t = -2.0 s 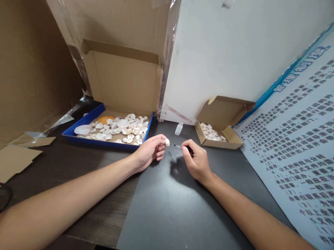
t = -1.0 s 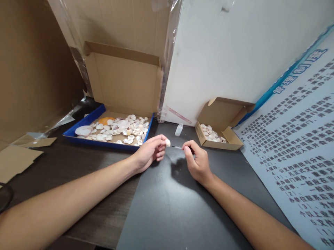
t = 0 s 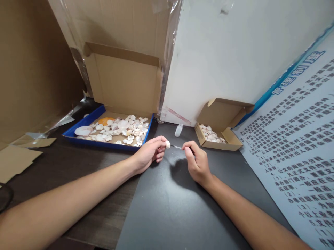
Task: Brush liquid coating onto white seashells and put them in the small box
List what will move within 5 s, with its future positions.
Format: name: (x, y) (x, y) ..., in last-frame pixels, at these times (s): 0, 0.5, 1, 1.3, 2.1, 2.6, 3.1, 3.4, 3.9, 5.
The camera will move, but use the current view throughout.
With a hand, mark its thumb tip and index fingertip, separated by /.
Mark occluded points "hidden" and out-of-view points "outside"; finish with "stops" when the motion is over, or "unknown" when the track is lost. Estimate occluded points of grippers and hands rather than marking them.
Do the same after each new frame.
small applicator brush with black cap: (181, 148) (179, 151) (182, 148) (184, 147) (184, 148) (181, 151) (182, 150) (183, 150) (180, 155) (181, 157)
left hand: (168, 145)/(165, 146) (169, 144)/(164, 146) (170, 147)/(166, 147) (172, 147)/(168, 148) (172, 148)/(169, 150) (172, 149)/(169, 151) (171, 149)/(169, 151) (172, 148)/(168, 151) (170, 149)/(168, 150) (170, 151)/(168, 152)
right hand: (187, 149)/(182, 153) (183, 151)/(179, 155) (186, 150)/(181, 152) (188, 149)/(184, 151) (186, 149)/(183, 153) (184, 150)/(181, 154) (184, 150)/(182, 155) (184, 151)/(182, 155) (182, 155)/(179, 159) (181, 158)/(179, 162)

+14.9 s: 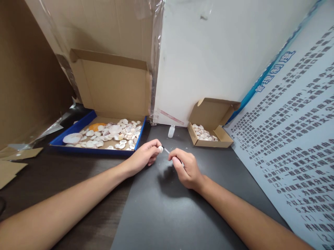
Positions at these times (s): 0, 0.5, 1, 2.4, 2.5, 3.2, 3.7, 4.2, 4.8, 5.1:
small white seashell: (161, 149) (161, 148) (162, 149) (161, 149) (162, 148) (161, 149) (161, 149) (160, 148) (158, 148) (132, 131)
left hand: (162, 150)/(159, 151) (165, 149)/(160, 151) (165, 149)/(160, 151) (165, 149)/(160, 151) (164, 149)/(160, 151) (164, 149)/(160, 151) (164, 149)/(160, 152) (160, 151)/(158, 151) (159, 150)/(157, 151) (135, 131)/(132, 136)

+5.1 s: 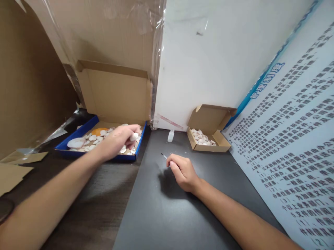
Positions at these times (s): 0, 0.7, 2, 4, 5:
left hand: (137, 136)/(134, 141) (105, 141)/(104, 143) (105, 150)/(114, 152) (109, 140)/(110, 144) (105, 145)/(101, 153)

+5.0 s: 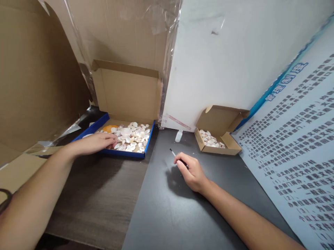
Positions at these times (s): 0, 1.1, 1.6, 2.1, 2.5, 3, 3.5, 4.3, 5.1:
small applicator brush with black cap: (178, 158) (178, 158) (190, 147) (190, 125) (189, 129) (193, 131) (190, 130) (193, 128) (196, 127)
small translucent bottle: (179, 136) (179, 136) (179, 136) (180, 135) (182, 136) (188, 137) (186, 136) stops
left hand: (116, 142)/(112, 149) (113, 140)/(120, 140) (173, 141)/(177, 140) (183, 139)/(180, 135) (184, 138)/(181, 137) (190, 141)/(187, 139) (189, 138)/(187, 138) (191, 137)/(186, 138) (188, 139)/(185, 138)
right hand: (178, 162)/(176, 167) (177, 162)/(176, 167) (187, 152)/(186, 152) (190, 115)/(191, 124) (187, 119)/(188, 127) (190, 123)/(196, 131) (187, 124)/(195, 131) (189, 120)/(194, 128) (194, 119)/(201, 126)

